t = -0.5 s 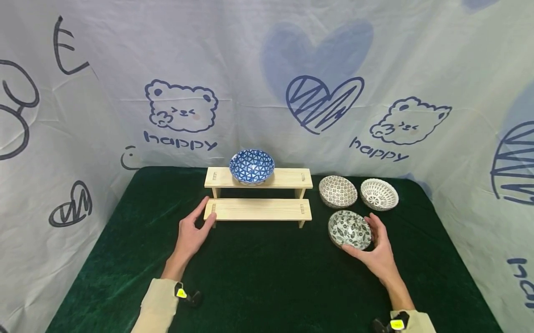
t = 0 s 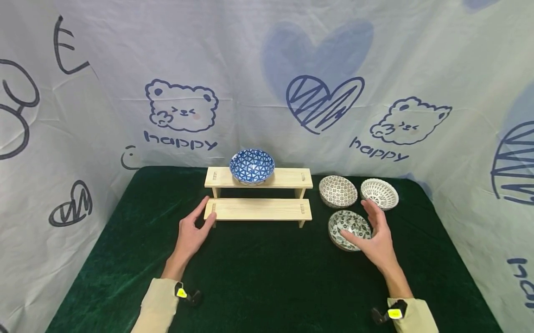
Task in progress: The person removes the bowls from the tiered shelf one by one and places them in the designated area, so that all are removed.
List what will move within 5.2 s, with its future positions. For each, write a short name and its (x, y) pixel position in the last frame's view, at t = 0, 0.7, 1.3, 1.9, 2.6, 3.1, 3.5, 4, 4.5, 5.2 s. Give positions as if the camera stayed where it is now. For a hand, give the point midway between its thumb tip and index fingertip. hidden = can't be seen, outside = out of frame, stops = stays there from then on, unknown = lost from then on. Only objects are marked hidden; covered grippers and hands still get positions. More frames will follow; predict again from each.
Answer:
blue patterned bowl: (252, 166) (252, 166) (252, 166) (252, 166) (252, 166) (251, 165) (251, 166) (252, 166) (255, 167) (266, 172)
right hand: (349, 211) (312, 198) (287, 189) (271, 178) (263, 169) (257, 166) (256, 166) (256, 167) (259, 168) (268, 172)

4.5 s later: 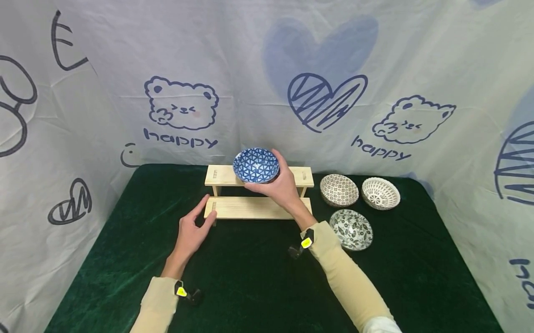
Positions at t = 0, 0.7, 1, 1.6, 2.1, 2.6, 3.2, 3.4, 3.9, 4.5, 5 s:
blue patterned bowl: (256, 166) (267, 171) (273, 174) (288, 180) (300, 184) (318, 189) (342, 196) (349, 199) (369, 205) (388, 217) (402, 224)
right hand: (260, 167) (269, 171) (275, 174) (289, 181) (300, 185) (317, 188) (341, 195) (347, 198) (366, 204) (383, 213) (396, 221)

